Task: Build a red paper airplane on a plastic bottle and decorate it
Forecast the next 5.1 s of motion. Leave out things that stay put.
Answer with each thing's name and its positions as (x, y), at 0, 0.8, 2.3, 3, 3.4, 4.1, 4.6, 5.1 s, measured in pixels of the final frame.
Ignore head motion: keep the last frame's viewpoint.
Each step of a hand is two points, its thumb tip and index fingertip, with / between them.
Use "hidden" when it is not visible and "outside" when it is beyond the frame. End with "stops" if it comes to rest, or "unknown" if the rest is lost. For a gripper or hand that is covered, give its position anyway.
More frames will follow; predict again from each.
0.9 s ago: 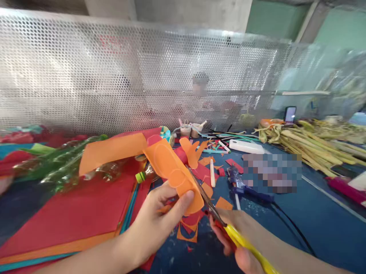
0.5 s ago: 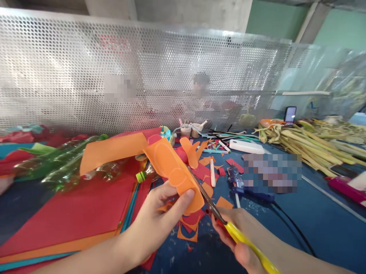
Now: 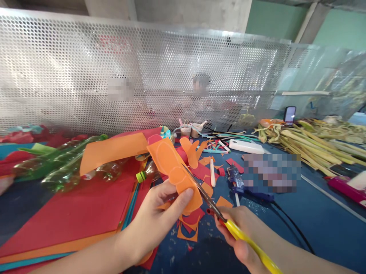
scissors with yellow and red handles: (222, 218) (222, 219) (220, 223) (221, 223) (221, 222) (221, 220) (227, 222) (229, 222)
orange paper propeller cutout: (176, 175) (177, 174) (187, 185) (187, 185) (188, 185) (187, 183) (190, 186) (193, 188)
left hand: (196, 193)/(199, 205) (190, 182)/(188, 195) (190, 192)/(196, 213) (191, 192)/(195, 213) (192, 192)/(194, 214) (189, 184)/(192, 186) (194, 192)/(196, 202) (196, 193)/(195, 200)
right hand: (231, 243)/(224, 242) (233, 245)/(231, 239) (247, 270)/(215, 243) (241, 256)/(223, 246) (243, 265)/(228, 245) (240, 260)/(227, 244) (248, 248)/(216, 238) (236, 237)/(228, 242)

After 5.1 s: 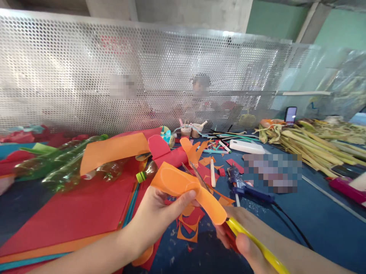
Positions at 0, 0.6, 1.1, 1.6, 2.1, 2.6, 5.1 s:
scissors with yellow and red handles: (229, 223) (229, 222) (224, 219) (223, 220) (223, 219) (222, 220) (235, 229)
orange paper propeller cutout: (193, 188) (192, 187) (189, 187) (188, 187) (187, 186) (185, 186) (199, 203)
left hand: (196, 194)/(195, 200) (195, 190)/(197, 191) (193, 188)/(195, 190) (194, 186)/(197, 186) (196, 184)/(197, 186) (192, 184)/(194, 186) (199, 197)/(202, 211)
right hand: (236, 238)/(229, 243) (233, 242)/(234, 244) (224, 233)/(219, 240) (232, 240)/(224, 241) (227, 236)/(230, 243) (231, 244)/(224, 244) (232, 252)/(218, 248)

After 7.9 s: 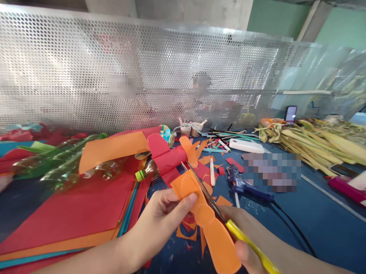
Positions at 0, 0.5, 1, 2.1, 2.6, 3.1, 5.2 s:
scissors with yellow and red handles: hidden hidden hidden (225, 219) (221, 217) (221, 202) (222, 186)
orange paper propeller cutout: (204, 215) (202, 214) (200, 214) (198, 214) (196, 209) (198, 191) (197, 188)
left hand: (202, 197)/(206, 209) (201, 195)/(204, 211) (199, 194)/(204, 208) (199, 193)/(201, 212) (193, 200)/(198, 196) (186, 189)/(193, 190) (198, 163)/(198, 172)

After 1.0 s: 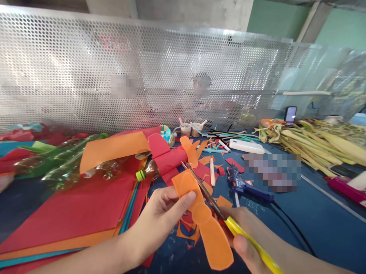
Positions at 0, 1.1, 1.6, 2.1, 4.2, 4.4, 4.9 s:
scissors with yellow and red handles: hidden (225, 218) (221, 216) (222, 202) (222, 186) (221, 185) (221, 189)
orange paper propeller cutout: (201, 213) (198, 213) (196, 208) (198, 191) (198, 188) (198, 189) (200, 192)
left hand: (199, 193)/(204, 207) (199, 192)/(202, 211) (193, 200)/(198, 196) (186, 189)/(194, 189) (199, 163)/(198, 172) (198, 164)/(199, 172) (201, 167)/(201, 173)

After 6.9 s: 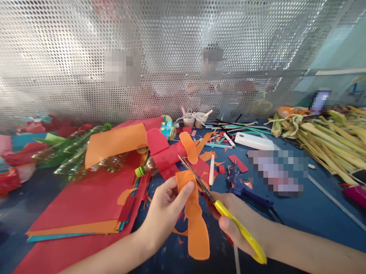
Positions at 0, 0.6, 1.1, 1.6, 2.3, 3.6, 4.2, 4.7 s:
scissors with yellow and red handles: (215, 203) (216, 200) (217, 199) (218, 198) (220, 197) (219, 206) stops
orange paper propeller cutout: (193, 210) (184, 207) (180, 204) (178, 204) (167, 193) (165, 209) (165, 209) (161, 210)
left hand: (195, 182)/(197, 184) (193, 179)/(193, 188) (192, 177)/(192, 186) (192, 177)/(190, 187) (188, 180)/(182, 190) (193, 195)/(185, 205) (192, 195)/(188, 205) (189, 196)/(184, 203)

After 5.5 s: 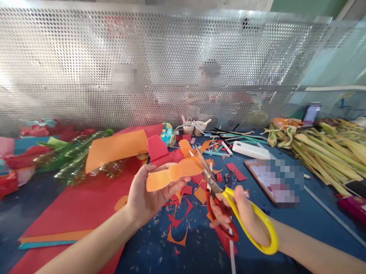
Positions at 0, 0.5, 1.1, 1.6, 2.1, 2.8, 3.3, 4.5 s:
scissors with yellow and red handles: (220, 194) (216, 204) (213, 214) (214, 214) (214, 214) (214, 214) (214, 214) (212, 208)
orange paper propeller cutout: (174, 173) (169, 184) (158, 187) (159, 182) (159, 181) (158, 180) (158, 179) (160, 170)
left hand: (163, 166)/(176, 169) (191, 186)/(194, 187) (188, 187)/(187, 187) (188, 187)/(188, 189) (187, 186)/(187, 191) (188, 184)/(187, 190) (187, 184)/(185, 189) (186, 174)/(187, 176)
right hand: (240, 184)/(218, 214) (230, 199)/(217, 224) (222, 234)/(209, 232) (219, 236)/(211, 229) (219, 234)/(215, 232) (217, 231)/(219, 231) (217, 228)/(220, 231) (211, 224)/(224, 226)

